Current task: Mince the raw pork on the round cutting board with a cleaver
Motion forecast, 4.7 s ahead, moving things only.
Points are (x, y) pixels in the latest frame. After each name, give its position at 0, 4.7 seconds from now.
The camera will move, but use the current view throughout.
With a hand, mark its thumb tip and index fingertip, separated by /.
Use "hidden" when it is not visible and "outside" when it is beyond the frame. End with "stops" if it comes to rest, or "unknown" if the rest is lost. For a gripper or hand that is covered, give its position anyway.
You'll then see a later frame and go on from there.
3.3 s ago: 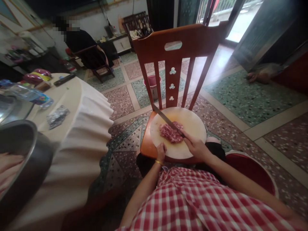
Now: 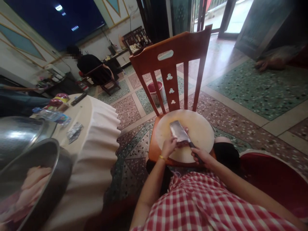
steel cleaver with black handle: (181, 135) (176, 125)
left hand: (175, 140)/(177, 139) (166, 143)/(167, 148)
right hand: (191, 148)/(188, 146) (196, 149)/(193, 139)

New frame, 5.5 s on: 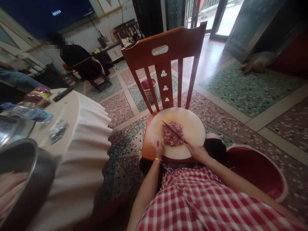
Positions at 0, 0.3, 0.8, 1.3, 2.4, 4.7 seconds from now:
steel cleaver with black handle: (174, 132) (173, 129) (173, 131) (190, 129) (186, 153) (169, 134)
left hand: (160, 140)/(161, 145) (160, 140)/(162, 145) (162, 142)/(163, 147) (163, 142)/(164, 146) (153, 145)/(156, 150) (155, 141)/(158, 145)
right hand: (189, 142)/(185, 135) (189, 142)/(186, 134) (189, 143)/(185, 136) (201, 141)/(200, 136) (209, 155)/(204, 149) (183, 148)/(179, 140)

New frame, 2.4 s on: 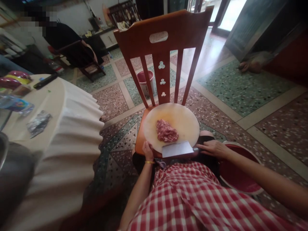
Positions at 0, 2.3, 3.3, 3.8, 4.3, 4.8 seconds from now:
steel cleaver with black handle: (180, 150) (164, 131) (168, 113) (169, 128) (170, 124) (181, 124)
left hand: (147, 141)/(149, 146) (148, 136)/(151, 140) (157, 138)/(159, 142) stops
right hand: (202, 152)/(197, 146) (177, 145)/(173, 137) (183, 141)/(181, 131) (182, 141)/(179, 133) (183, 140)/(180, 132) (194, 146)/(192, 139)

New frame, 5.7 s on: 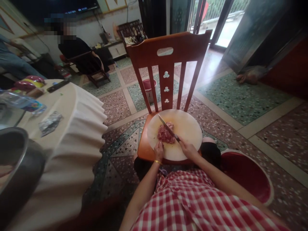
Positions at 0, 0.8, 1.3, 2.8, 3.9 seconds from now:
steel cleaver with black handle: (169, 129) (168, 134) (169, 119) (173, 118) (179, 119)
right hand: (181, 142)/(177, 136) (182, 146)/(178, 139) (185, 141)/(182, 133) (188, 139)/(186, 130) (190, 136)/(188, 128)

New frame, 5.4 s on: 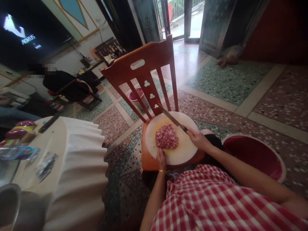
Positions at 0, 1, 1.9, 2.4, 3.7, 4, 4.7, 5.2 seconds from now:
steel cleaver with black handle: (172, 119) (184, 128) (166, 136) (159, 122) (165, 137) (160, 127) (161, 123) (166, 135)
right hand: (188, 133)/(184, 127) (201, 141)/(197, 137) (183, 145)/(179, 141) (180, 146)/(176, 135) (178, 146)/(174, 139) (178, 143)/(174, 135) (181, 142)/(177, 134) (181, 143)/(177, 137)

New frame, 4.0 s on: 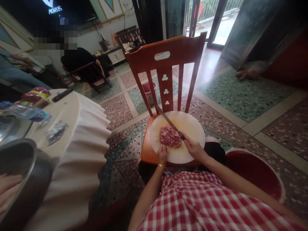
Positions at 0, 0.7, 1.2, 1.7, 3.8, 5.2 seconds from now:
steel cleaver with black handle: (170, 123) (172, 119) (174, 132) (176, 132) (185, 135) (185, 135)
right hand: (186, 142)/(182, 134) (189, 142)/(186, 133) (188, 143)/(184, 136) (189, 144)/(185, 140) (197, 149)/(198, 159) (197, 148)/(198, 156)

